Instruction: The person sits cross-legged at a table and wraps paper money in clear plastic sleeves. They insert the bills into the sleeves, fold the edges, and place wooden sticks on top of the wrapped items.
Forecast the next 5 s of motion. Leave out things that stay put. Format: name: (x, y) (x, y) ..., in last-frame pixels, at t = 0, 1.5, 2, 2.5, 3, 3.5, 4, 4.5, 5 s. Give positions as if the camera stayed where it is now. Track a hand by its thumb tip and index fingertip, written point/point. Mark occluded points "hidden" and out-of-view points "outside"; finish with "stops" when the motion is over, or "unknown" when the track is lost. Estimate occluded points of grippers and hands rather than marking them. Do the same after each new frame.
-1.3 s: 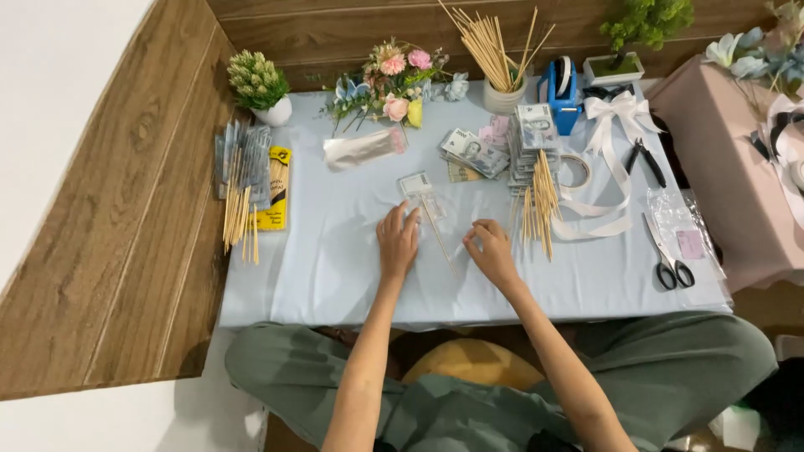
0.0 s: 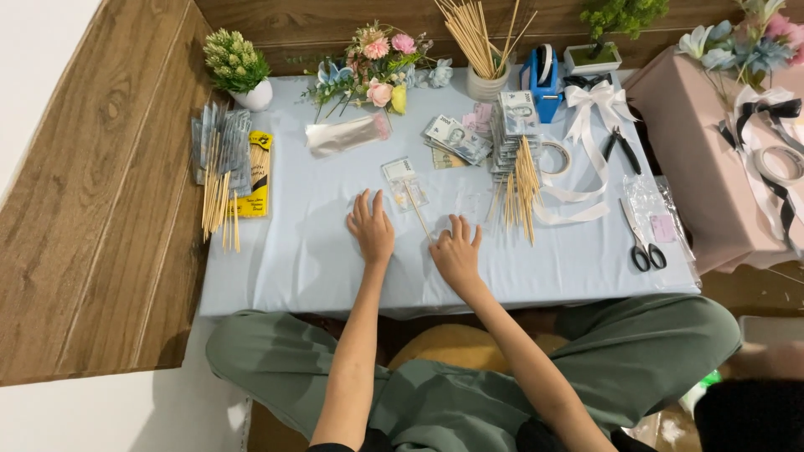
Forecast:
sleeved banknote on a wooden stick: (406, 190) (519, 118) (511, 114) hidden hidden hidden hidden hidden hidden
bunch of sleeved banknotes on sticks: (518, 151) (518, 151) (518, 151) (518, 151) (503, 125) (496, 122) (509, 119) stops
right hand: (435, 247)/(445, 246) (530, 163)/(538, 167) (434, 221)/(433, 207) (482, 187)/(487, 179) (481, 178)/(489, 171) (495, 160)/(490, 159) (522, 154)/(522, 149) (529, 161)/(533, 151) (505, 166)/(531, 154)

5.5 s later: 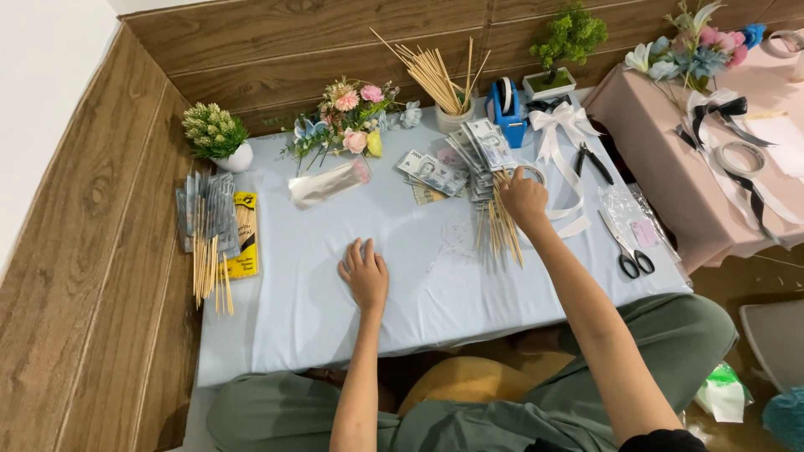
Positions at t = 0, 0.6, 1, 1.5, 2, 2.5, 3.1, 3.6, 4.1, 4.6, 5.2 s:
clear plastic sleeve: hidden hidden hidden (325, 181) (326, 184) (395, 230) (385, 266) (381, 256) (368, 247) (371, 245) (365, 249)
grey 2000 banknote: hidden hidden hidden hidden hidden (425, 175) (425, 175) (425, 175) (419, 171) (424, 170) (426, 198)
left hand: (375, 256)/(371, 242) (374, 255)/(370, 242) (375, 258)/(369, 242) (329, 196)/(331, 185) (325, 197)/(328, 198) (367, 234)/(372, 235) (408, 288)/(411, 293) (398, 242)/(397, 234) (390, 243)/(391, 240) stops
right hand: (502, 185)/(517, 181) (496, 182)/(516, 175) (444, 223)/(445, 213) (422, 249)/(426, 241) (421, 247)/(427, 240) (434, 245)/(429, 240) (416, 245)/(414, 244) (419, 245)/(414, 243) (436, 179)/(436, 174) (436, 174)/(437, 166) (442, 201)/(448, 193)

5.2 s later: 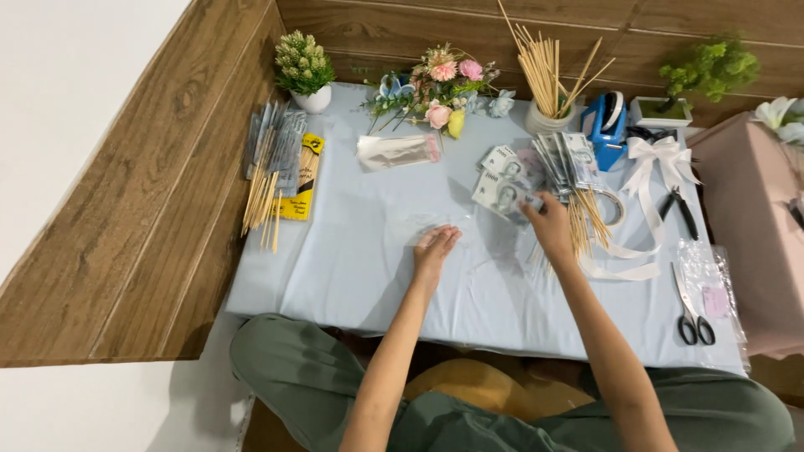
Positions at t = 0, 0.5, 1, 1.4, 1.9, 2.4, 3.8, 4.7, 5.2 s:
clear plastic sleeve: (425, 230) (431, 232) (438, 232) (439, 230) (437, 231) (433, 224) (433, 225) (457, 233) (459, 234)
grey 2000 banknote: (505, 197) (499, 247) (499, 254) (507, 249) (495, 256) (484, 247) (481, 249) (479, 245) (477, 242)
left hand: (448, 230)/(449, 227) (456, 233)/(453, 227) (459, 232)/(456, 227) (461, 233)/(457, 229) (463, 235)/(459, 228) (463, 234)/(456, 229) (460, 232)/(451, 227) (470, 234)/(460, 226) (473, 234)/(464, 227)
right hand: (520, 205)/(528, 198) (515, 250)/(520, 244) (517, 260)/(519, 257) (524, 257)/(526, 251) (514, 260)/(515, 256) (500, 250)/(500, 245) (496, 252)/(497, 250) (497, 256)/(497, 254) (498, 257)/(499, 257)

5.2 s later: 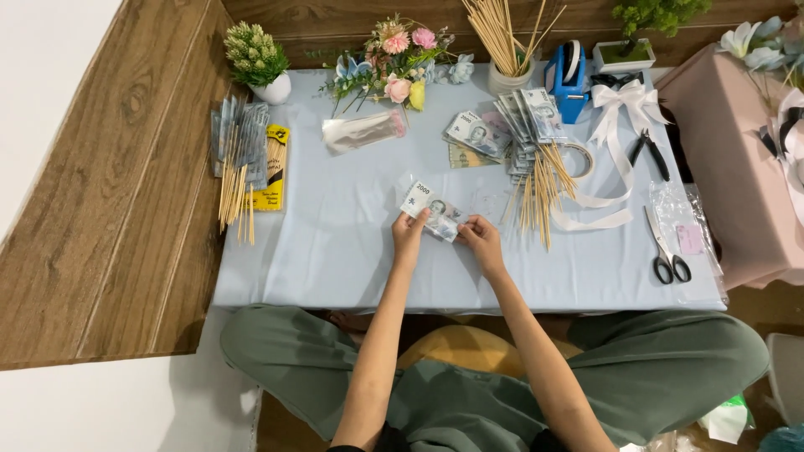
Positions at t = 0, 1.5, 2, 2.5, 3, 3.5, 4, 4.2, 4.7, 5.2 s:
clear plastic sleeve: (417, 207) (425, 206) (422, 204) (434, 212) (437, 214) (435, 214) (432, 215) (428, 212) (438, 206) (448, 223)
grey 2000 banknote: (433, 212) (432, 211) (431, 212) (437, 213) (438, 214) (435, 214) (431, 215) (424, 210) (435, 205) (448, 223)
left hand: (430, 205)/(423, 199) (442, 215)/(435, 222) (452, 224)/(443, 223) (437, 210)/(437, 211) (432, 209)/(432, 208) (434, 209)/(433, 210) (441, 205)/(431, 217) (430, 203)/(422, 203) (417, 211)/(375, 190) (448, 222)/(451, 219)
right hand: (458, 224)/(459, 224) (456, 224)/(456, 221) (456, 223)/(457, 224) (457, 223)/(460, 225) (449, 225)/(458, 230) (452, 229)/(456, 233) (451, 226)/(459, 234) (461, 213)/(453, 227) (466, 214)/(461, 215) (482, 208)/(453, 212)

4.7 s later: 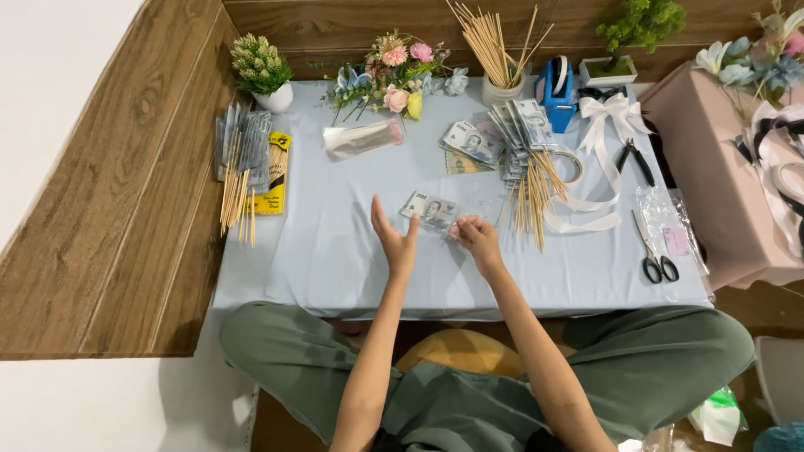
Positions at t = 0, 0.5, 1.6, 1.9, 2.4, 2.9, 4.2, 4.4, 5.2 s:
clear plastic sleeve: (435, 213) (446, 226) (461, 255) (442, 255) (413, 242) (425, 231) (430, 216) stops
grey 2000 banknote: (432, 212) (446, 226) (443, 251) (442, 259) (413, 243) hidden (430, 216) stops
left hand: (415, 216)/(375, 196) (446, 225)/(449, 222) (460, 250)/(464, 249) (428, 225)/(434, 219) (398, 213)/(402, 206) (430, 209)/(424, 196) (421, 240)/(419, 238) (422, 245)/(418, 239) (415, 238)/(404, 208)
right hand: (462, 221)/(457, 222) (478, 211)/(451, 217) (466, 235)/(465, 239) (499, 185)/(496, 190) (491, 210)/(485, 200) (433, 233)/(435, 211) (437, 238)/(440, 236) (437, 236)/(442, 235) (441, 234)/(451, 211)

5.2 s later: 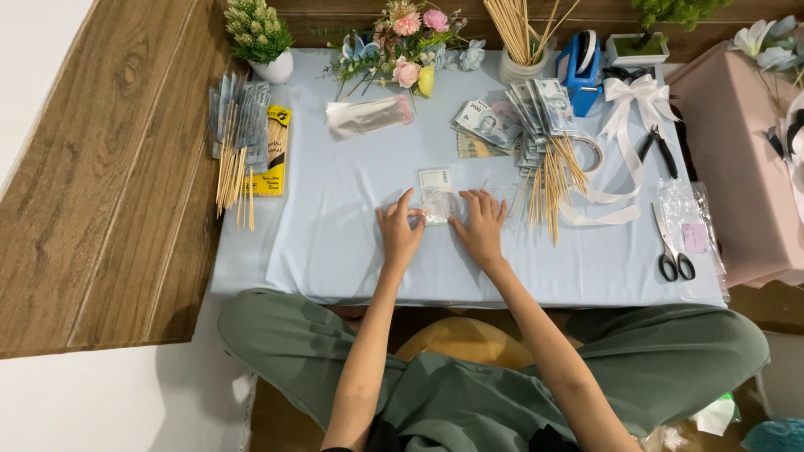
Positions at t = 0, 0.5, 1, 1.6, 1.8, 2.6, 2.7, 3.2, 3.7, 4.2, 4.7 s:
clear plastic sleeve: (436, 197) (437, 195) (438, 192) (424, 181) stops
grey 2000 banknote: (436, 197) (437, 195) (438, 192) (424, 181) stops
wooden stick: hidden hidden hidden hidden hidden hidden hidden (509, 13) (502, 47) (434, 196) (433, 194)
left hand: (423, 222)/(413, 190) (423, 224)/(431, 215) (425, 225)/(436, 208) (420, 217)/(433, 199) (422, 211)/(428, 193) (424, 204)/(422, 183) (425, 204)/(422, 184) (427, 205)/(421, 183) (422, 206)/(424, 189) stops
right hand: (450, 219)/(462, 194) (450, 218)/(452, 214) (447, 216)/(441, 205) (461, 208)/(463, 197) (487, 172)/(483, 159) (498, 50)/(501, 30) (499, 52)/(502, 33) (505, 42)/(504, 21) (493, 59)/(489, 52) (441, 210)/(434, 204) (443, 209)/(434, 203)

